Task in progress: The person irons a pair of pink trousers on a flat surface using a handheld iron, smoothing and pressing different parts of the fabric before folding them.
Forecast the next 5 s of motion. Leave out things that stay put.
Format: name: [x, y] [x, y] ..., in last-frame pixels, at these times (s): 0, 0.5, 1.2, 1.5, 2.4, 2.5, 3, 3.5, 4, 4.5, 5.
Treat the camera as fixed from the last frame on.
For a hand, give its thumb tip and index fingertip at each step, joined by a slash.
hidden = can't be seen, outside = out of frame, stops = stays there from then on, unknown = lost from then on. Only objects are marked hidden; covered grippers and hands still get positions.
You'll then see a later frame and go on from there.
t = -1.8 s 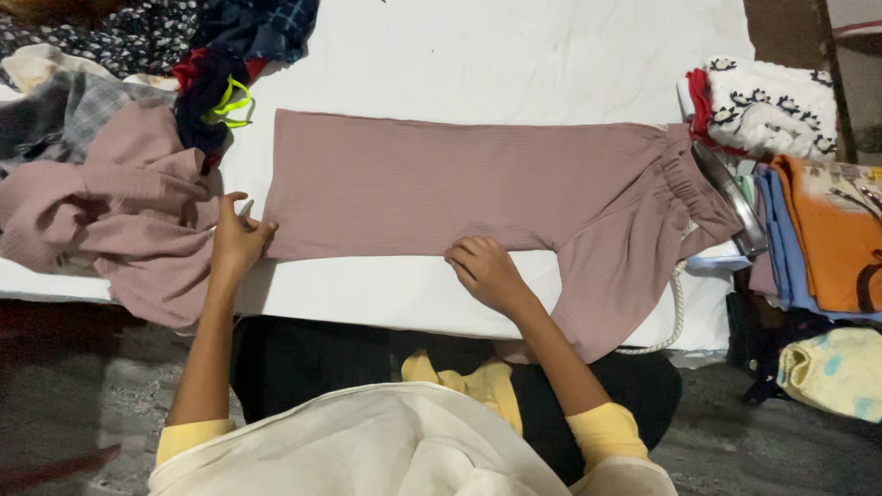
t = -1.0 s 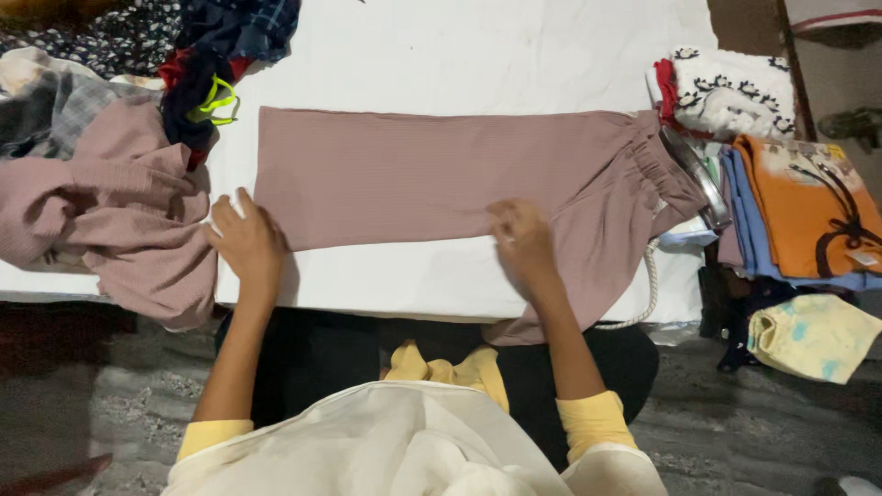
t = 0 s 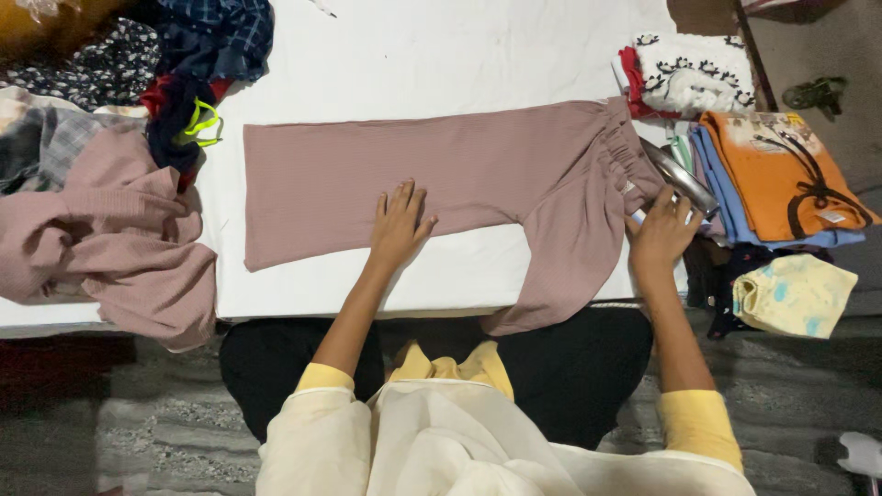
pink trousers: [480, 168] [480, 168] [480, 168] [480, 168] [471, 171] [468, 169] [464, 164] [459, 168] stops
blue and white clothes iron: [671, 182] [680, 190] [808, 245] [586, 220] [378, 194] [377, 189] [365, 235] [323, 193] [317, 236] [299, 142] [314, 194]
left hand: [435, 219]/[421, 190] [439, 219]/[426, 190] [441, 234]/[431, 200] [442, 230]/[439, 223] [274, 269]/[263, 271] [263, 267]/[245, 265] [252, 255]/[240, 260] [255, 258]/[249, 267] [251, 257]/[249, 273] [253, 255]/[253, 273] [245, 257]/[243, 269]
right hand: [624, 218]/[672, 186] [623, 201]/[644, 201] [848, 254]/[831, 262] [612, 202]/[620, 184] [368, 195]/[396, 171] [365, 186]/[395, 164] [363, 246]/[390, 213] [306, 193]/[346, 174] [311, 244]/[346, 215] [273, 130]/[314, 121] [297, 193]/[337, 175]

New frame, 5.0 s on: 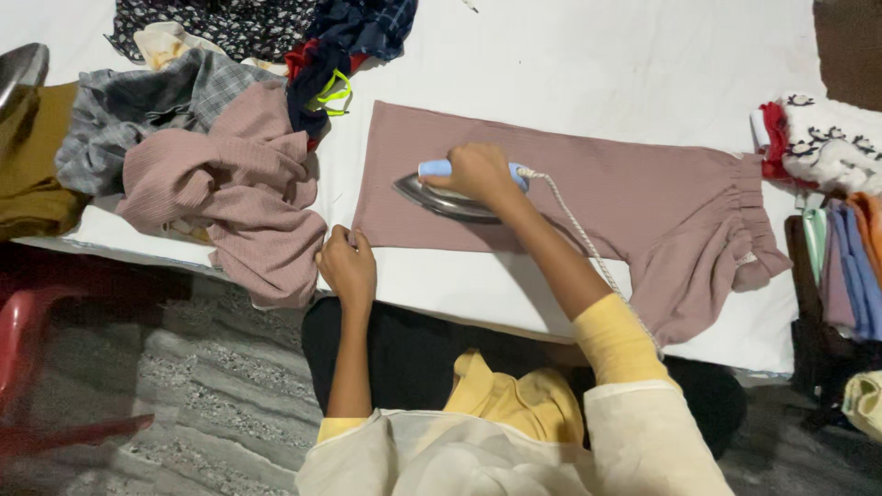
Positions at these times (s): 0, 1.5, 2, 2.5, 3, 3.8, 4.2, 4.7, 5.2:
blue and white clothes iron: [458, 190] [518, 165] [503, 233] [464, 148] [461, 164] [438, 154] [445, 135] [467, 224] [461, 162]
left hand: [358, 230]/[351, 241] [461, 256]/[446, 215] [415, 238]/[372, 212] [413, 239]/[375, 214] [413, 239]/[372, 213] [408, 237]/[368, 212] [410, 235]/[369, 213] [409, 241]/[366, 216] [441, 248]/[402, 209]
right hand: [423, 182]/[461, 174] [489, 146]/[529, 145] [474, 249]/[502, 218] [430, 135]/[468, 129] [428, 144]/[472, 144] [405, 142]/[441, 135] [408, 113]/[444, 108] [433, 220]/[468, 209] [427, 144]/[469, 146]

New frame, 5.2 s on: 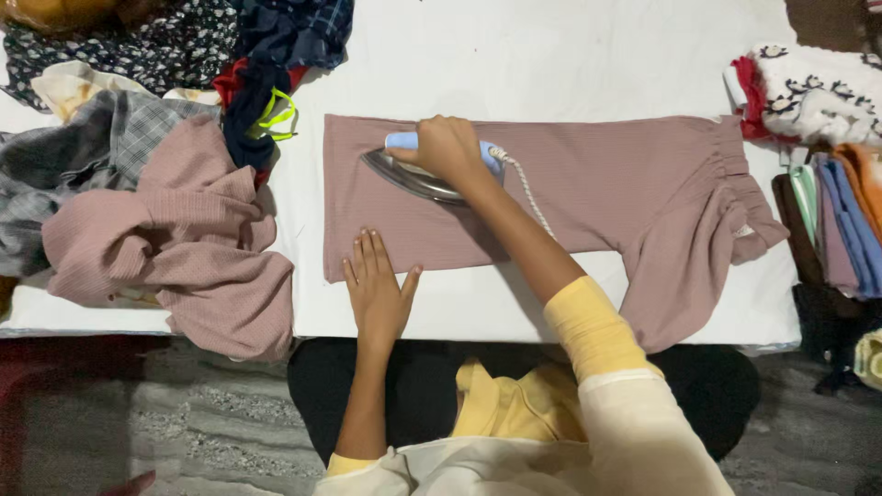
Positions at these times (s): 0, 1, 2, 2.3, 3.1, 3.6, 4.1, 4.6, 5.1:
pink trousers: [571, 187] [571, 187] [587, 202] [590, 199] [605, 204] [628, 201] [628, 201] [585, 212] [602, 194]
blue and white clothes iron: [427, 169] [439, 244] [469, 245] [510, 258] [522, 243] [535, 213] [542, 238] [555, 203] [554, 233]
left hand: [419, 268]/[371, 232] [400, 263]/[363, 238] [497, 221]/[469, 221] [542, 253]/[515, 233] [550, 238]/[528, 216] [571, 207]/[550, 186] [576, 236]/[550, 219] [592, 196]/[566, 178] [590, 237]/[563, 218]
right hand: [387, 157]/[433, 151] [418, 190]/[436, 186] [598, 278]/[592, 269] [584, 279]/[581, 263] [615, 276]/[614, 267] [635, 278]/[638, 270] [678, 259]/[684, 253] [768, 248]/[779, 248] [777, 248]/[798, 243]

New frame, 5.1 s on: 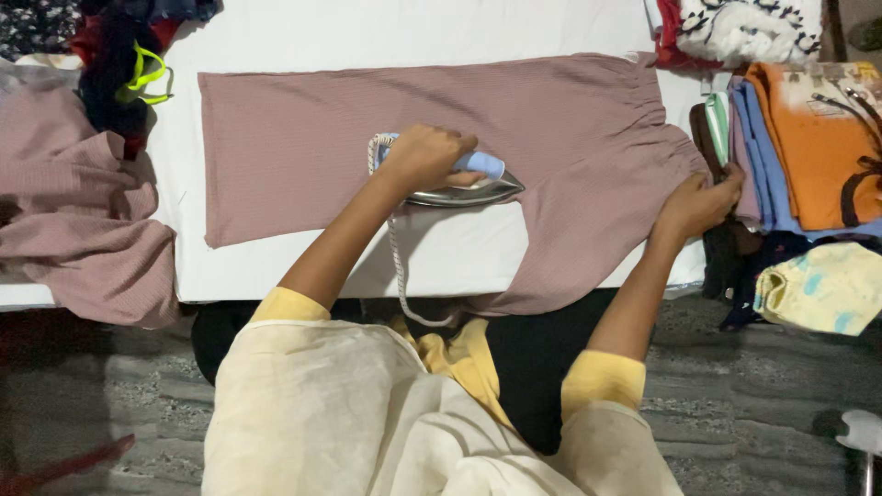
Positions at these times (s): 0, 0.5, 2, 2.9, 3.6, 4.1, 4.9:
pink trousers: [493, 130] [523, 139] [547, 120] [547, 120] [547, 120] [517, 110] [530, 102]
blue and white clothes iron: [451, 176] [454, 139] [478, 168] [519, 161] [543, 100] [544, 153] [554, 130]
left hand: [486, 178]/[461, 159] [489, 133]/[465, 116] [511, 167]/[486, 151] [559, 155]/[533, 138] [586, 82]/[556, 71] [583, 146]/[557, 129] [597, 119]/[571, 105]
right hand: [709, 174]/[732, 165] [533, 229]/[536, 212] [592, 212]/[631, 186] [608, 218]/[643, 189] [609, 204]/[644, 187] [656, 207]/[667, 213] [674, 190]/[679, 203]

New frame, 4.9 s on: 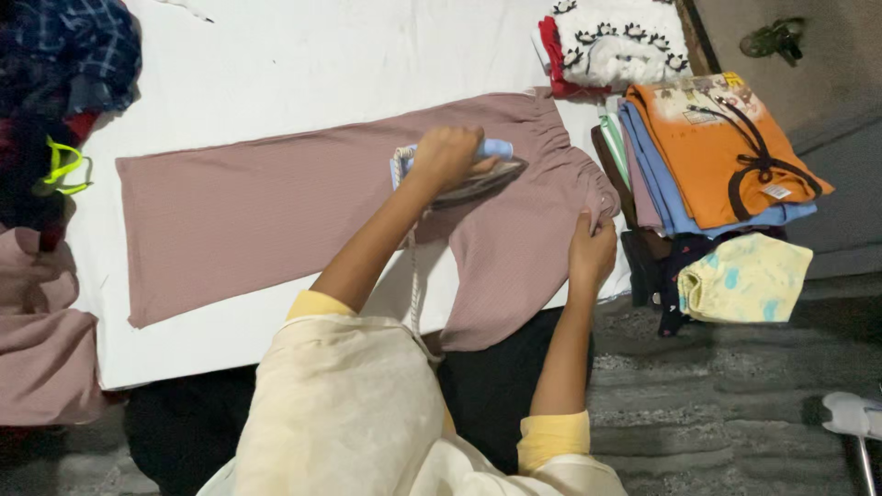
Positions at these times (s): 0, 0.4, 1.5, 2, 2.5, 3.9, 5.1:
pink trousers: [397, 165] [397, 150] [375, 169] [387, 188] [390, 158] [363, 177] [358, 186]
blue and white clothes iron: [459, 172] [441, 201] [396, 216] [380, 149] [383, 197] [367, 227] [273, 252]
left hand: [496, 157]/[470, 147] [476, 191]/[450, 177] [429, 203]/[403, 195] [412, 127]/[383, 125] [414, 177]/[387, 170] [398, 206]/[368, 204] [297, 234]/[265, 228]
right hand: [585, 209]/[595, 219] [586, 215]/[595, 221] [590, 214]/[605, 212] [592, 216]/[613, 214] [592, 214]/[618, 210] [573, 220]/[603, 210] [578, 217]/[607, 210]

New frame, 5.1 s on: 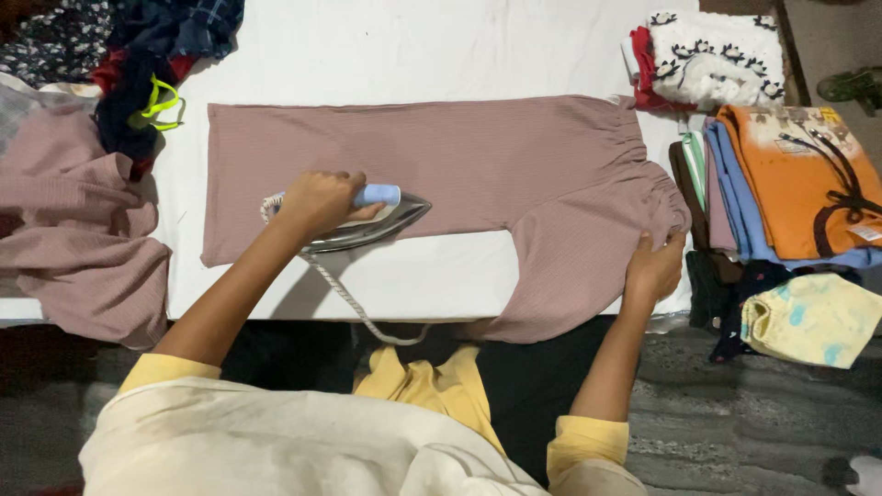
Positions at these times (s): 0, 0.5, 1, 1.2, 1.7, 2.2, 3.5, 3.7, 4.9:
pink trousers: [466, 165] [464, 173] [466, 165] [470, 158] [465, 169] [465, 129] [449, 162] stops
blue and white clothes iron: [356, 218] [360, 136] [385, 169] [414, 181] [421, 134] [474, 182] [532, 129] [532, 140] [249, 170]
left hand: [382, 204]/[351, 194] [391, 116]/[359, 107] [419, 159]/[385, 149] [442, 173]/[419, 159] [454, 112]/[423, 108] [510, 172]/[479, 159] [572, 111]/[545, 106] [571, 121]/[547, 116] [261, 147]/[248, 129]
right hand: [645, 235]/[675, 233] [643, 237]/[672, 235] [643, 234]/[674, 230] [641, 236]/[673, 232] [639, 234]/[668, 232] [640, 234]/[665, 232] [633, 230]/[656, 231] [635, 228]/[656, 229] [645, 233]/[670, 229]

